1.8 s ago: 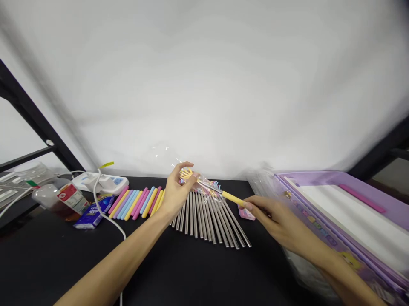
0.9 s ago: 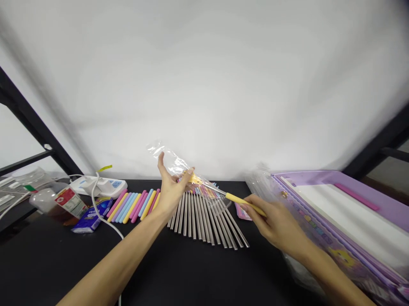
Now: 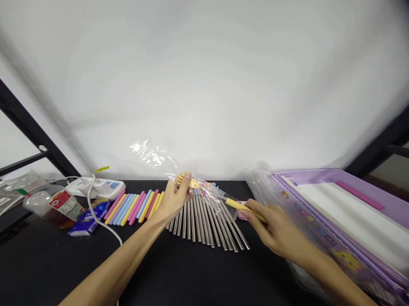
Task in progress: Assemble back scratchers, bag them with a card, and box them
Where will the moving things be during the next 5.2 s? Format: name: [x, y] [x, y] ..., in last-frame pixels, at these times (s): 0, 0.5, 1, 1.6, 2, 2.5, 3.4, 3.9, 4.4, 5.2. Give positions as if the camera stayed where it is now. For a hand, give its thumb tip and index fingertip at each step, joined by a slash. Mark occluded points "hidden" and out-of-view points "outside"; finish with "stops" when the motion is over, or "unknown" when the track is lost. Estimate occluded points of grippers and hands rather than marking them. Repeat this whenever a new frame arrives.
yellow back scratcher: [224, 200] [223, 199] [225, 200] [221, 194] [210, 186] [200, 186] [198, 188] [203, 188] [214, 181] [202, 201]
clear plastic bag: [181, 174] [186, 178] [184, 177] [177, 164] [191, 176] [197, 182] [200, 188] [203, 186] [214, 177] [204, 197]
left hand: [193, 173]/[184, 192] [195, 173]/[186, 192] [195, 172]/[186, 193] [194, 168]/[189, 189] [205, 175]/[213, 186] [204, 176]/[204, 172] [211, 190]/[207, 176] [219, 199]/[210, 172] [224, 204]/[203, 168] [182, 162]/[164, 151]
right hand: [241, 213]/[243, 222] [241, 214]/[245, 221] [241, 215]/[243, 220] [238, 200]/[241, 216] [238, 205]/[236, 200] [236, 211]/[236, 210] [231, 236]/[225, 222] [226, 216]/[231, 218] [230, 210]/[237, 208] [227, 219]/[231, 224]

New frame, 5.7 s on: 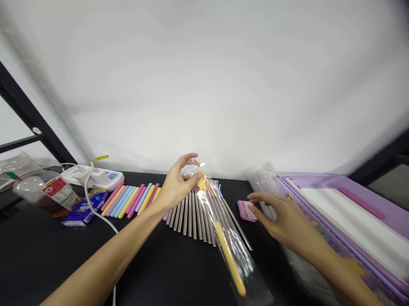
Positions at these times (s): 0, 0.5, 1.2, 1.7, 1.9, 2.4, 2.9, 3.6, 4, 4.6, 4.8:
yellow back scratcher: [217, 225] [227, 267] [237, 299] [227, 300] [223, 304] [217, 281] [218, 285] [217, 288] [216, 285] [223, 283] [223, 285]
clear plastic bag: [222, 229] [230, 257] [243, 295] [235, 294] [231, 295] [224, 276] [224, 276] [223, 279] [223, 276] [229, 276] [229, 277]
pink label card: [247, 210] [247, 210] [242, 193] [227, 187] [227, 187] [227, 197] [233, 191] [230, 193] [232, 195] [230, 197] [229, 201]
left hand: [205, 172]/[199, 155] [226, 207]/[221, 173] [234, 217]/[227, 174] [228, 218]/[218, 169] [229, 220]/[217, 169] [228, 212]/[221, 184] [230, 219]/[224, 184] [230, 219]/[220, 182] [231, 220]/[222, 186] [237, 214]/[231, 193] [238, 214]/[230, 194]
right hand: [250, 206]/[247, 199] [250, 217]/[241, 197] [242, 196]/[233, 176] [225, 182]/[225, 186] [231, 182]/[225, 185] [228, 193]/[224, 188] [234, 184]/[232, 184] [233, 187]/[238, 187] [235, 190]/[235, 191] [234, 188]/[231, 187] [232, 193]/[232, 187]

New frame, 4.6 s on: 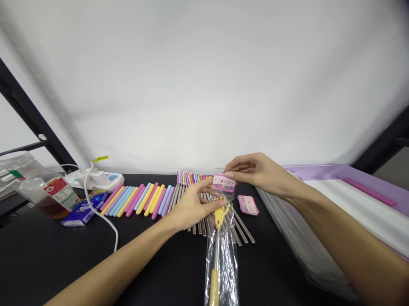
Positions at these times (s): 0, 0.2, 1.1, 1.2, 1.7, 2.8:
yellow back scratcher: [216, 265] [216, 267] [228, 260] [230, 260] [304, 200] [380, 220]
clear plastic bag: [222, 258] [222, 259] [233, 257] [234, 255] [314, 208] [386, 221]
pink label card: [224, 184] [223, 188] [227, 180] [228, 181] [262, 142] hidden
left hand: [232, 202]/[227, 185] [234, 202]/[226, 186] [232, 202]/[226, 188] [234, 204]/[227, 192] [273, 157]/[264, 154] [323, 176]/[310, 161]
right hand: [227, 176]/[226, 176] [226, 181]/[227, 176] [231, 177]/[227, 172] [232, 176]/[228, 171] [302, 163]/[289, 148] [377, 166]/[355, 160]

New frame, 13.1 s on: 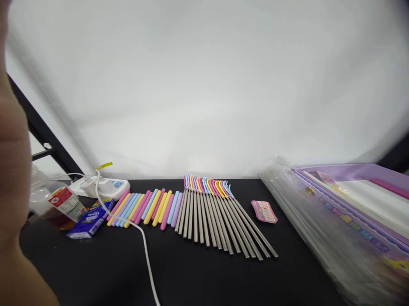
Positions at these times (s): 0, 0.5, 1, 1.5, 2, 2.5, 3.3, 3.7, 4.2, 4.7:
metal rod with blue claw: [252, 222] [252, 222] [252, 222] [252, 222] [252, 222] [254, 226] [253, 216] [248, 212] [246, 206] [246, 202]
blue handle grip: [173, 207] [173, 207] [173, 207] [173, 207] [173, 207] [173, 207] [173, 207] [173, 207] [167, 220] [168, 219]
yellow handle grip: [152, 207] [152, 207] [152, 207] [152, 207] [152, 212] [180, 203] hidden hidden hidden hidden

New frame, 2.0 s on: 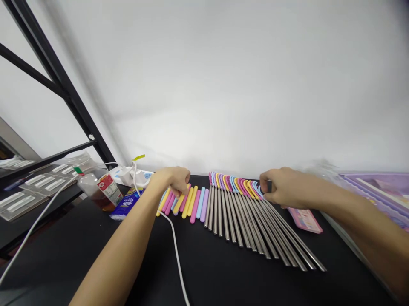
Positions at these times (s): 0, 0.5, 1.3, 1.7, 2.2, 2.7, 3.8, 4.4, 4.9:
metal rod with blue claw: [291, 229] [293, 232] [292, 222] [287, 216] [285, 210] [286, 206] [284, 199] [308, 152] [314, 152]
blue handle grip: [201, 202] [201, 202] [201, 202] [201, 202] [199, 213] [201, 212] [206, 202] [258, 184] [254, 182]
yellow handle grip: [179, 203] [210, 199] hidden hidden hidden hidden hidden hidden hidden
left hand: [182, 194]/[187, 185] [215, 194]/[220, 189] [206, 193]/[205, 188] [203, 196]/[202, 191] [203, 199]/[207, 185] [198, 197]/[203, 185] [207, 191]/[207, 181] [265, 187]/[261, 181] [272, 180]/[268, 182]
right hand: [273, 197]/[268, 195] [287, 208]/[280, 206] [280, 205]/[279, 199] [276, 195]/[274, 190] [275, 192]/[270, 185] [279, 190]/[273, 183] [278, 184]/[268, 170] [322, 131]/[318, 141] [332, 133]/[327, 141]

